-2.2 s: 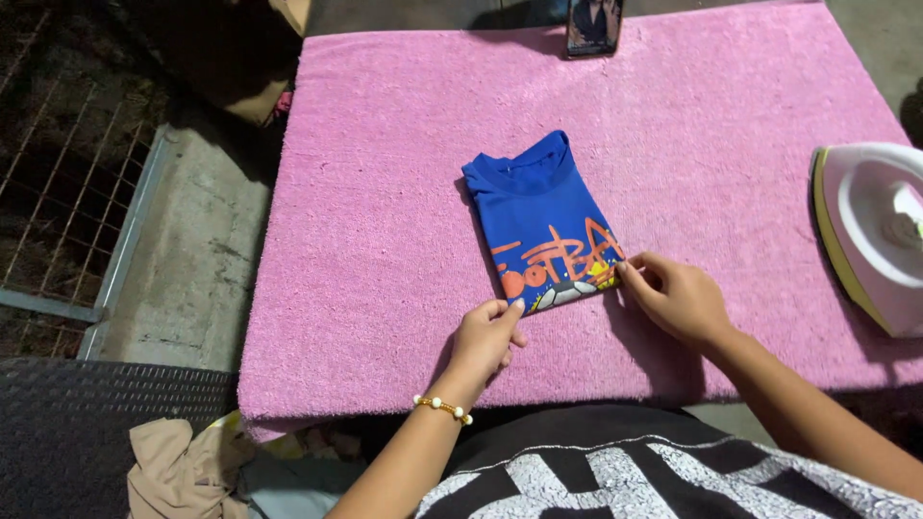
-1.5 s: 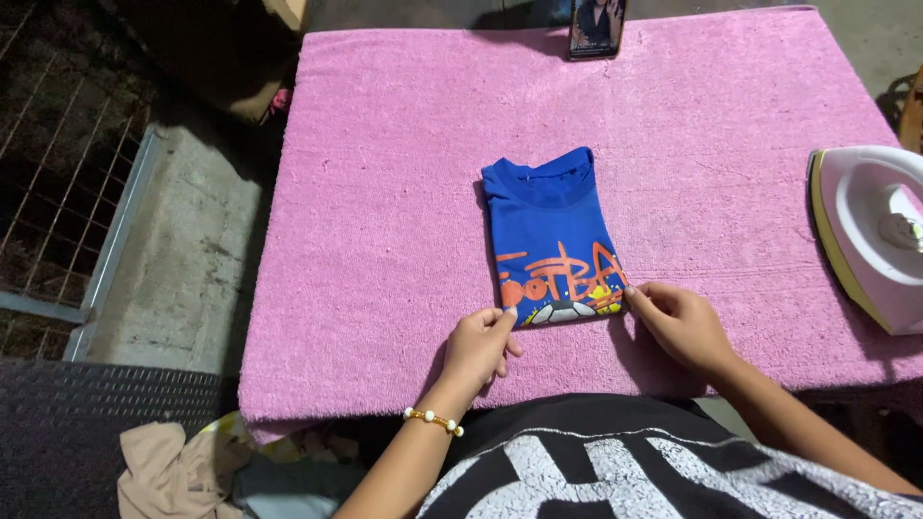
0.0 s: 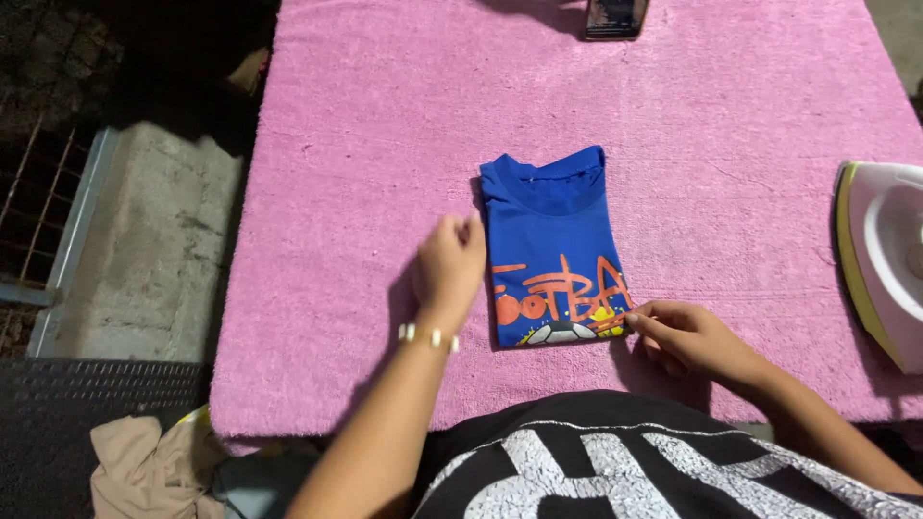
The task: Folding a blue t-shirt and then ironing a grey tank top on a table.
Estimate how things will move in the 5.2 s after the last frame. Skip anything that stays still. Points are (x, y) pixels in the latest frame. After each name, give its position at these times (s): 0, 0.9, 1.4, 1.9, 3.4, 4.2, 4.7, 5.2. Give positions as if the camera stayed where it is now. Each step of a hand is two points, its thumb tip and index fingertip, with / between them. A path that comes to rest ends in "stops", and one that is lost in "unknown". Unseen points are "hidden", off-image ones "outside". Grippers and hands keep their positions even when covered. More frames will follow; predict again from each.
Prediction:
left hand: (476, 217)/(467, 234) (503, 171)/(481, 177) (505, 159)/(486, 165) (494, 152)/(494, 155) (524, 243)/(496, 252) (510, 264)/(483, 280) (499, 267)/(482, 272) (533, 217)/(517, 209)
right hand: (634, 318)/(625, 331) (634, 320)/(627, 336) (634, 318)/(625, 333) (634, 320)/(626, 335) (616, 285)/(615, 304) (610, 313)/(619, 336) stops

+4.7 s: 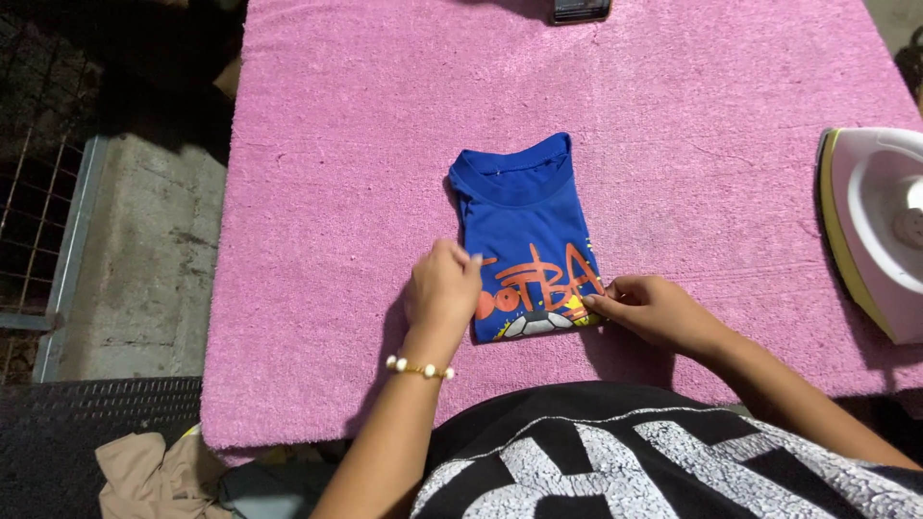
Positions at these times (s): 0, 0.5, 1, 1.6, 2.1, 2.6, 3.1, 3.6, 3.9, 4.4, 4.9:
left hand: (479, 258)/(462, 264) (513, 204)/(496, 196) (483, 208)/(471, 198) (483, 231)/(452, 199) (469, 247)/(452, 231) (469, 245)/(449, 224) (482, 238)/(445, 208) (466, 250)/(455, 271) (494, 281)/(476, 301) (478, 283)/(466, 298) (503, 307)/(477, 317)
right hand: (590, 302)/(604, 321) (590, 305)/(604, 327) (597, 295)/(604, 325) (557, 219)/(533, 177) (565, 199)/(565, 184) (569, 204)/(562, 179) (575, 208)/(575, 189) (596, 179)/(590, 185) (595, 280)/(601, 294) (592, 288)/(609, 309) (588, 286)/(612, 306)

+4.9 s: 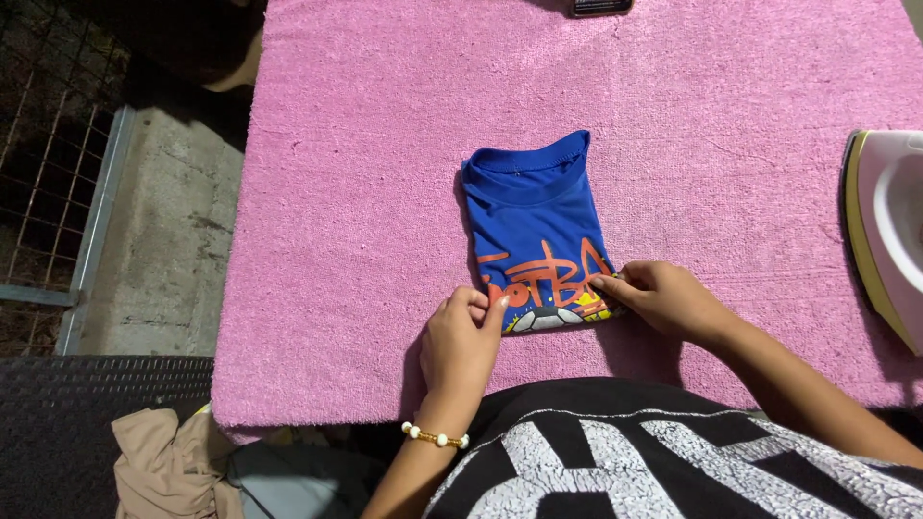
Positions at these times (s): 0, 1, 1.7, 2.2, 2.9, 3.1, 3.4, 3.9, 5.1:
left hand: (507, 302)/(482, 311) (496, 300)/(486, 308) (507, 313)/(489, 317) (500, 312)/(491, 318) (502, 320)/(492, 320) (501, 320)/(492, 320) (499, 319)/(490, 320) (491, 315)/(486, 317) (483, 238)/(479, 240)
right hand: (595, 283)/(619, 304) (606, 281)/(611, 303) (609, 286)/(618, 312) (613, 294)/(620, 312) (617, 310)/(623, 327) (620, 304)/(626, 322) (618, 301)/(642, 324) (613, 304)/(632, 315) (574, 224)/(590, 239)

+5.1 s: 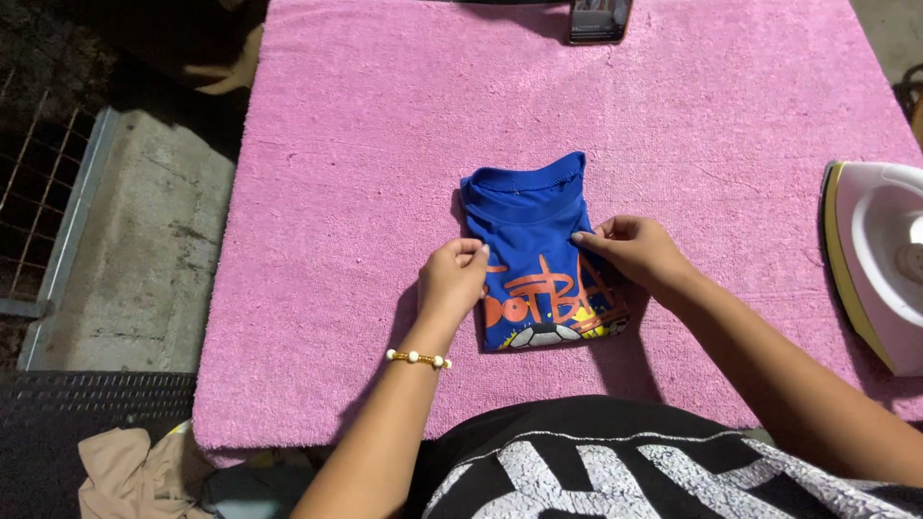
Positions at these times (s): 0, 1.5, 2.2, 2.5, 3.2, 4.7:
blue printed t-shirt: (539, 257) (536, 246) (543, 245) (543, 245) (535, 233) (515, 158)
left hand: (488, 249)/(484, 252) (521, 258)/(509, 237) (484, 176)/(479, 173) (479, 168)/(473, 161) (559, 274)/(511, 219) (461, 161)/(469, 144)
right hand: (577, 237)/(592, 251) (556, 59)/(543, 57) (580, 165)/(585, 173) (594, 149)/(601, 146) (561, 246)/(570, 196) (550, 142)/(540, 161)

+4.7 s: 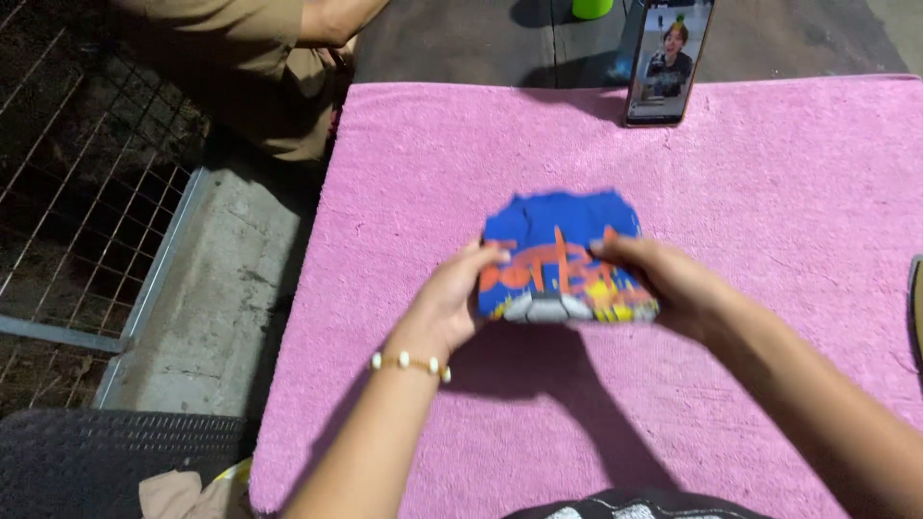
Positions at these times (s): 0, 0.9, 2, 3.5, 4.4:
blue printed t-shirt: (562, 259) (536, 156) stops
left hand: (507, 256)/(516, 237) (513, 264)/(507, 263) (452, 424)/(407, 396) outside (288, 506)/(309, 504)
right hand: (599, 244)/(587, 259) (604, 274)/(613, 258) (744, 421)/(763, 369) (295, 424)/(291, 369) (283, 411)/(274, 360)

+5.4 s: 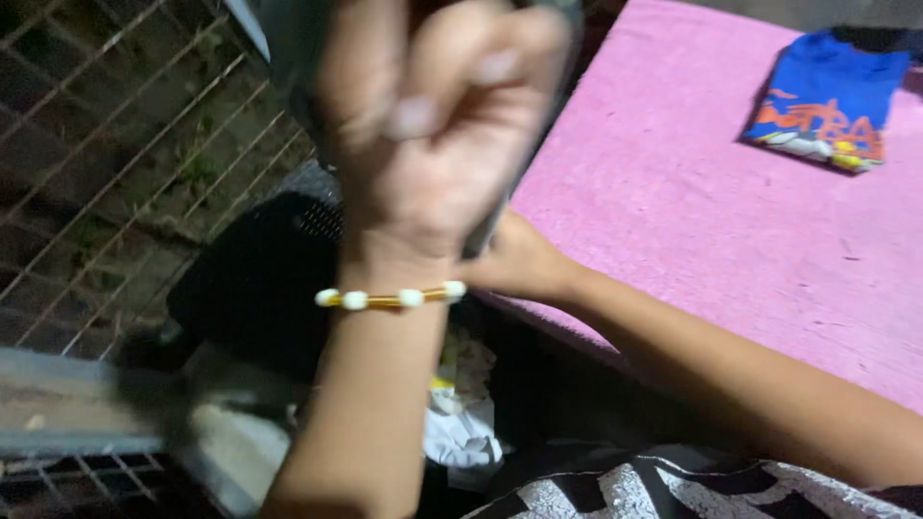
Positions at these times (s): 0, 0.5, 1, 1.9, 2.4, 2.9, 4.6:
blue printed t-shirt: (829, 101) (829, 101) (829, 101) (829, 101) (808, 113) outside (744, 51)
grey tank top: (310, 65) (694, 174) (879, 100) (751, 362) (751, 362) (751, 362) (751, 343)
right hand: (434, 275)/(430, 190) outside outside outside/(907, 317) (836, 144)/(827, 168) outside outside

